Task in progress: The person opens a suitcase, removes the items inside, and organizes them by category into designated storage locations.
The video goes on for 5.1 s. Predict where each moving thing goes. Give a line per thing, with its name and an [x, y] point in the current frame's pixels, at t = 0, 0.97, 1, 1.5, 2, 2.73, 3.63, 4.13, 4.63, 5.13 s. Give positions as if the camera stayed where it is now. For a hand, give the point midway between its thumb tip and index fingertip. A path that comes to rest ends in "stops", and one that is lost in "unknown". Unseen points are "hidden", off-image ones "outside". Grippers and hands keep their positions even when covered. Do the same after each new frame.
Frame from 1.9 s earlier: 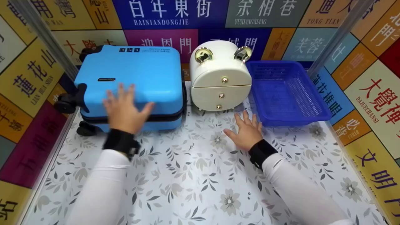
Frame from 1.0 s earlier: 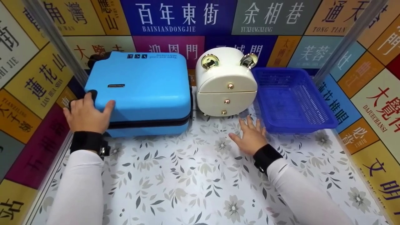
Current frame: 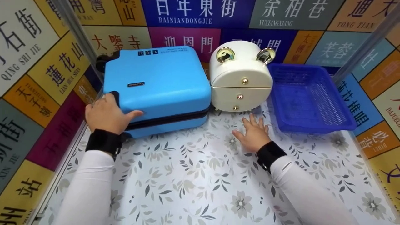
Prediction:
small blue wheeled suitcase: [156, 90] [142, 99] [141, 99] [141, 100] [135, 99] [128, 100] [135, 100] [134, 100] [130, 100] [125, 100]
left hand: [132, 103] [98, 110] [96, 110] [127, 94] [135, 91] [180, 101] [160, 117] [178, 108] [182, 104] [183, 98]
right hand: [242, 121] [218, 112] [216, 111] [200, 104] [190, 119] [189, 113] [197, 116] [189, 81] [186, 89] [194, 105]

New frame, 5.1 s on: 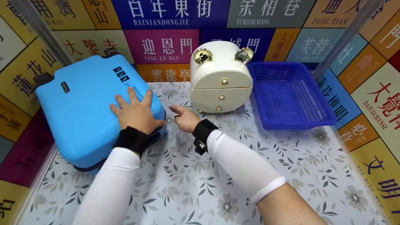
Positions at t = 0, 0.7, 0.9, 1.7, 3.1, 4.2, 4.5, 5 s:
small blue wheeled suitcase: [99, 109] [98, 110] [98, 110] [98, 110] [108, 105] stops
left hand: [162, 103] [161, 104] [160, 104] [160, 104] [130, 116] [134, 112] [136, 111] [125, 120]
right hand: [175, 109] [169, 108] [167, 107] [173, 112] [181, 114] [179, 118] [167, 128] [175, 120]

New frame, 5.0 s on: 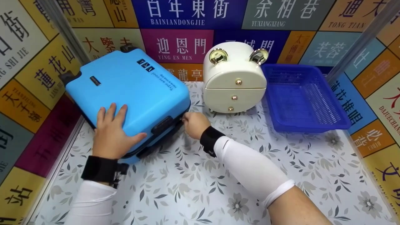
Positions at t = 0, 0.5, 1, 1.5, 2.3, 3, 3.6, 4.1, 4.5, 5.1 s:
small blue wheeled suitcase: [127, 100] [137, 97] [140, 97] [141, 96] [137, 94] [141, 92] [142, 92] [142, 94] [139, 94] [138, 96]
left hand: [141, 116] [159, 112] [144, 113] [147, 116] [159, 111] [128, 95] unknown
right hand: [187, 118] [189, 119] [193, 116] [192, 114] [192, 109] [193, 113] [193, 114] [195, 117] [196, 113] [198, 120]

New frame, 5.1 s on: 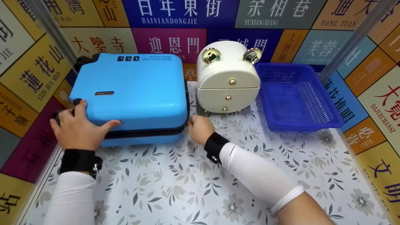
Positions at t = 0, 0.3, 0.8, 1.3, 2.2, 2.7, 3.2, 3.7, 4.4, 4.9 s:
left hand: [107, 108] [111, 109] [111, 109] [113, 115] [121, 118] [123, 119] [135, 122] [146, 125] [135, 121] [141, 115]
right hand: [192, 120] [195, 114] [193, 120] [193, 112] [185, 113] [177, 118] [182, 111] [180, 114] [184, 107] [183, 108]

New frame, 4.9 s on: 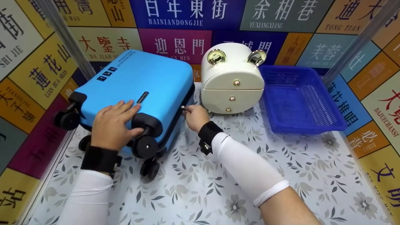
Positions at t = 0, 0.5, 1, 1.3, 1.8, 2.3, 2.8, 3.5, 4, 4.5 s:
left hand: [146, 114] [153, 112] [158, 105] [140, 106] [129, 106] [127, 101] [124, 100] [128, 103] [129, 101] [135, 111]
right hand: [187, 108] [188, 111] [187, 114] [189, 113] [188, 115] [192, 118] [194, 117] [196, 116] [195, 122] [199, 107]

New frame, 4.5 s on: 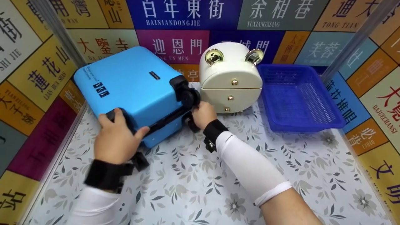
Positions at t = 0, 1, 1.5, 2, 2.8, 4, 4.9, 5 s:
small blue wheeled suitcase: [132, 94] [130, 96] [129, 98] [128, 98] [126, 100] stops
left hand: [133, 112] [126, 115] [129, 119] [133, 119] [137, 120] [140, 115] [142, 111] [143, 111]
right hand: [198, 107] [198, 104] [194, 108] [191, 103] [185, 108] [182, 112] stops

